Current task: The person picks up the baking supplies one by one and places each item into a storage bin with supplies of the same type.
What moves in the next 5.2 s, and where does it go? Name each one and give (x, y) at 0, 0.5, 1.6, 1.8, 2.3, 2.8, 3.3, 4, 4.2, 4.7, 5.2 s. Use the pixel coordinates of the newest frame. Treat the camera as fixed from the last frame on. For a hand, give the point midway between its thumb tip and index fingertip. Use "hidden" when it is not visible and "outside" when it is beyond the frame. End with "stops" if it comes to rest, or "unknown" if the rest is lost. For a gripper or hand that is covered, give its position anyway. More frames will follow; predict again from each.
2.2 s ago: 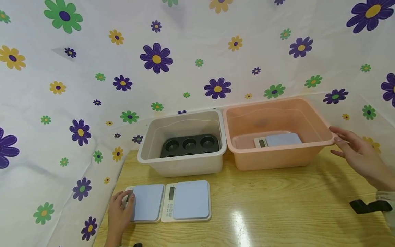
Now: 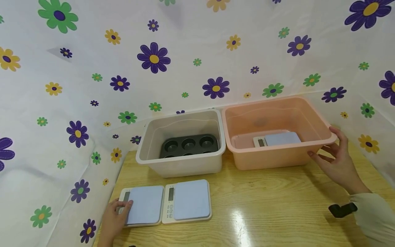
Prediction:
white digital kitchen scale: (141, 205) (139, 206) (123, 200) (124, 194) (137, 175) (151, 162) (170, 151) (190, 143) (194, 141) (211, 134) (228, 128)
left hand: (133, 200) (126, 203) (109, 202) (108, 196) (119, 179) (132, 166) (150, 154) (168, 146) (172, 144) (187, 137) (203, 129)

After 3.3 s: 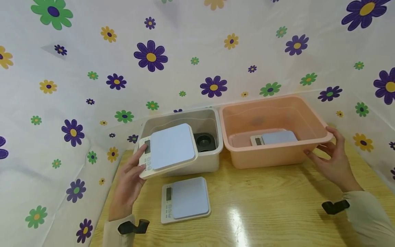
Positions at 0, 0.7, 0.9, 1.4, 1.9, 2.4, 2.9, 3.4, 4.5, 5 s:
white digital kitchen scale: (168, 150) (187, 142) (192, 140) (209, 133) (225, 127) (236, 125) (246, 122) (253, 123) (267, 125) (271, 129)
left hand: (147, 154) (166, 145) (170, 143) (185, 136) (201, 129) (213, 125) (221, 122) (231, 121) (249, 119) (257, 121)

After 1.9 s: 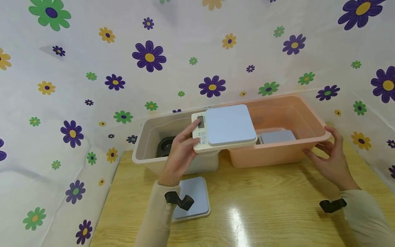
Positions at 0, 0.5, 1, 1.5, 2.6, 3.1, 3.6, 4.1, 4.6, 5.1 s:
white digital kitchen scale: (224, 127) (235, 125) (245, 122) (252, 122) (266, 125) (270, 128) (274, 136) stops
left hand: (199, 129) (211, 125) (220, 122) (229, 121) (248, 119) (255, 121) (260, 120) (250, 114) (240, 116) (233, 123)

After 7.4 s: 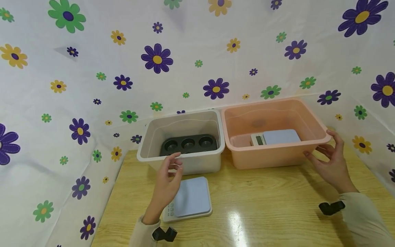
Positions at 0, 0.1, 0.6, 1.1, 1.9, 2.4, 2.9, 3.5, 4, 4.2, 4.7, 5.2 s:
white digital kitchen scale: (188, 198) (188, 198) (188, 198) (188, 198) (188, 198) (188, 198) (188, 198) (191, 190) (189, 186) (191, 184) (193, 187) (196, 184)
left hand: (184, 160) (183, 161) (180, 170) (179, 180) (177, 187) (176, 188) (177, 189) (182, 194) (178, 194) (176, 192) (173, 192) (172, 189)

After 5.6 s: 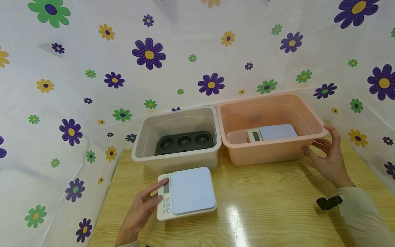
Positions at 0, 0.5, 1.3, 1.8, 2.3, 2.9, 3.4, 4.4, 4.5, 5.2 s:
white digital kitchen scale: (186, 193) (187, 191) (198, 172) (209, 163) (223, 155) (239, 142) (249, 136) (259, 121) (260, 120) (267, 121)
left hand: (167, 185) (166, 182) (174, 164) (185, 155) (196, 148) (210, 135) (219, 127) (232, 116) (234, 114) (245, 113)

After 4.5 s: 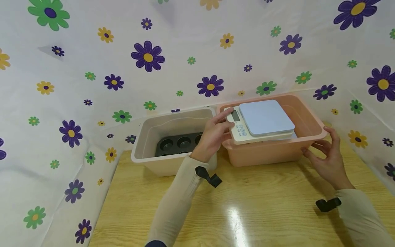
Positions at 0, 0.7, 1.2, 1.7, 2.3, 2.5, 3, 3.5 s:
white digital kitchen scale: (259, 122) (266, 123) (272, 125) (276, 127) (274, 131) stops
left hand: (233, 116) (244, 115) (251, 116) (258, 117) (258, 117) (252, 114) (241, 114) (222, 120)

